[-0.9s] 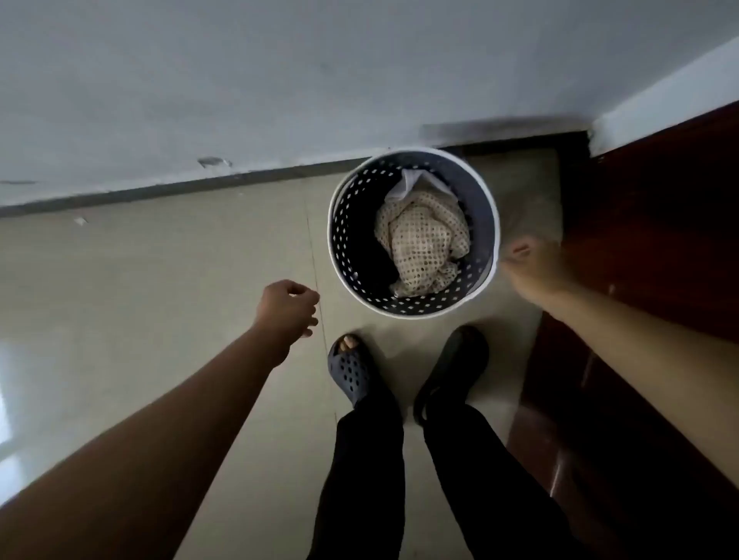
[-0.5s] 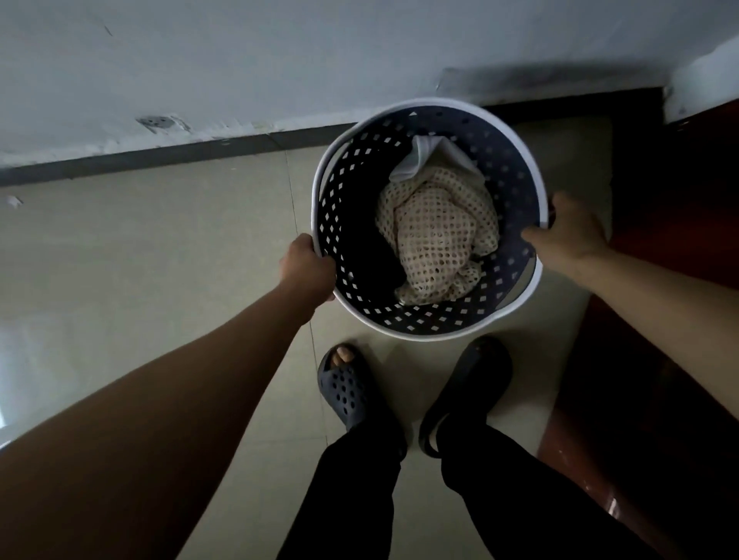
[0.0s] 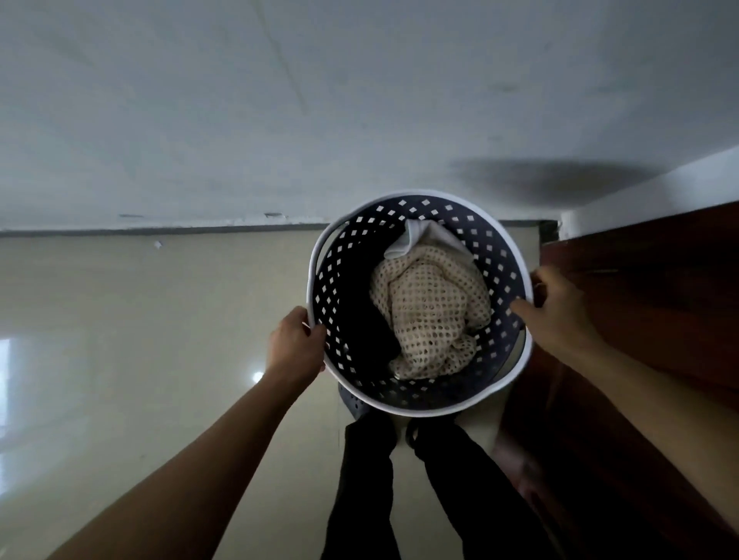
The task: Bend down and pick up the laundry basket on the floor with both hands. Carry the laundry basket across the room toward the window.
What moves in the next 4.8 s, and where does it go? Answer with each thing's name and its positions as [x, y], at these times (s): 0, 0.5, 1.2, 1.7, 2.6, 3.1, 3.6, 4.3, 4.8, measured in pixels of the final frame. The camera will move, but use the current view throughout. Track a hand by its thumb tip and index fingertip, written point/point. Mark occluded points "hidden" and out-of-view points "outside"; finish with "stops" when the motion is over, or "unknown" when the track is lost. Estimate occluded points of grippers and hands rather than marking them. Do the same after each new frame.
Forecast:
left hand: [318, 326]/[322, 329] outside unknown

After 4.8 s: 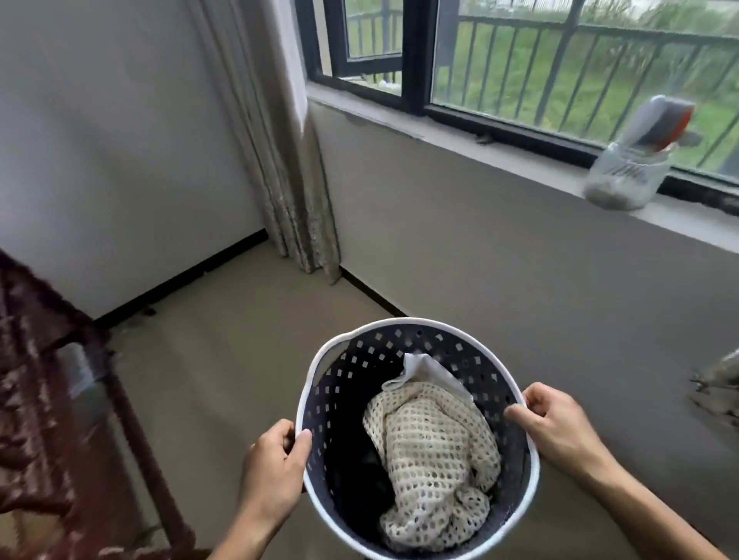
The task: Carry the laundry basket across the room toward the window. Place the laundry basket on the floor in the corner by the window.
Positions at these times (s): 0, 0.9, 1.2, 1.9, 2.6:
round perforated laundry basket with clothes: [417, 440] [286, 202] [244, 188] [186, 162] [205, 208]
left hand: [304, 427]/[291, 455] [227, 224]/[220, 225] [189, 213]/[184, 213] [138, 172]/[135, 172] [177, 221]/[175, 217]
right hand: [508, 412]/[524, 421] [329, 182]/[334, 178] [278, 168]/[283, 163] [219, 151]/[227, 154] [230, 200]/[232, 201]

